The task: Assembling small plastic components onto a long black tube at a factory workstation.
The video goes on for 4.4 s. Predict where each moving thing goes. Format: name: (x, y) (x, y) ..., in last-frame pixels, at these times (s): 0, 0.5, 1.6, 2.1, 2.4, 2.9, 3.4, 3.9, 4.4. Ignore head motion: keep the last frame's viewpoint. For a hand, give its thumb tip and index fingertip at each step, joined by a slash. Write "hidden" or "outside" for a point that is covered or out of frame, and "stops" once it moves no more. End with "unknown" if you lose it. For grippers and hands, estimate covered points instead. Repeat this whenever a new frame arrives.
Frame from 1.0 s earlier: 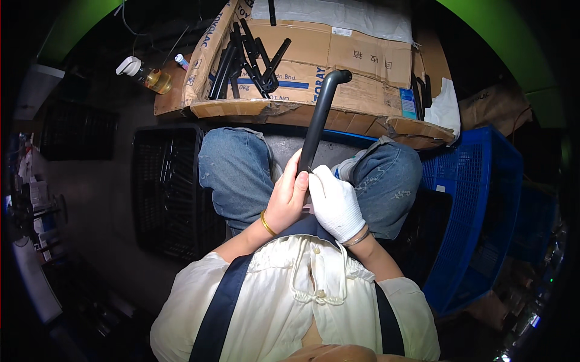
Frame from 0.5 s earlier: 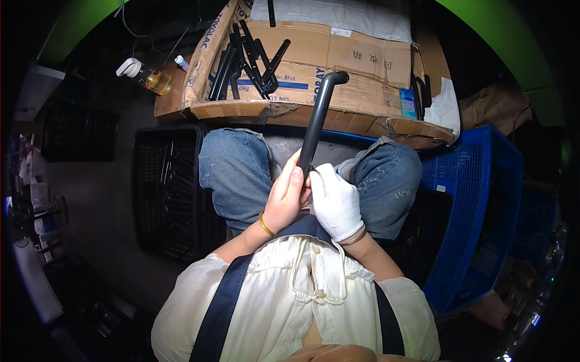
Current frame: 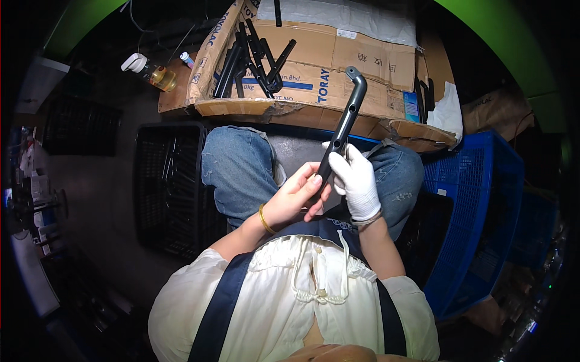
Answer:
long black tube with bent end: (343, 132) (340, 133) (347, 147) (348, 151) (348, 147) (343, 173) (307, 173) stops
small thin black trimming tool: (320, 173) (324, 178) (310, 184) (311, 186) (315, 183) (322, 178) (329, 173) (326, 183) (344, 164)
left hand: (319, 177)/(329, 170) (298, 153)/(319, 144) (298, 158)/(324, 157) (297, 157)/(324, 161) (297, 156)/(324, 158) (306, 206)/(320, 175) (310, 174)/(319, 168) (312, 176)/(313, 170) (308, 173)/(314, 169)
right hand: (330, 156)/(327, 153) (331, 186)/(329, 183) (318, 189)/(322, 190) (318, 192)/(323, 192) (332, 177)/(329, 180) (366, 141)/(366, 138) (338, 176)/(330, 172) (324, 184)/(327, 183) (332, 171)/(337, 159)

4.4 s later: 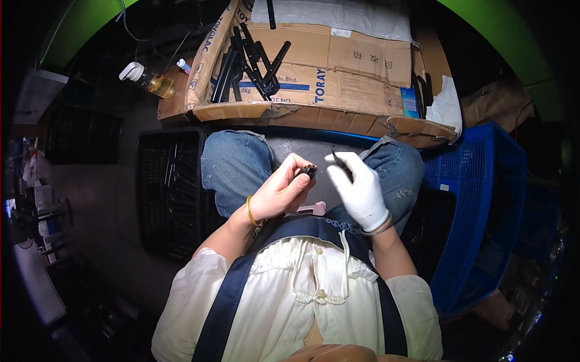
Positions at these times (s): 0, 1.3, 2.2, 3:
long black tube with bent end: (305, 173) (291, 160) (282, 161) (262, 185)
small thin black trimming tool: (342, 165) (294, 181) (323, 160) hidden
left hand: (306, 175)/(312, 170) (290, 183)/(289, 180) (275, 191)/(279, 189) (219, 129)/(237, 136)
right hand: (329, 172)/(334, 160) (300, 190)/(299, 185) (320, 172)/(319, 173) (287, 230)/(296, 219)

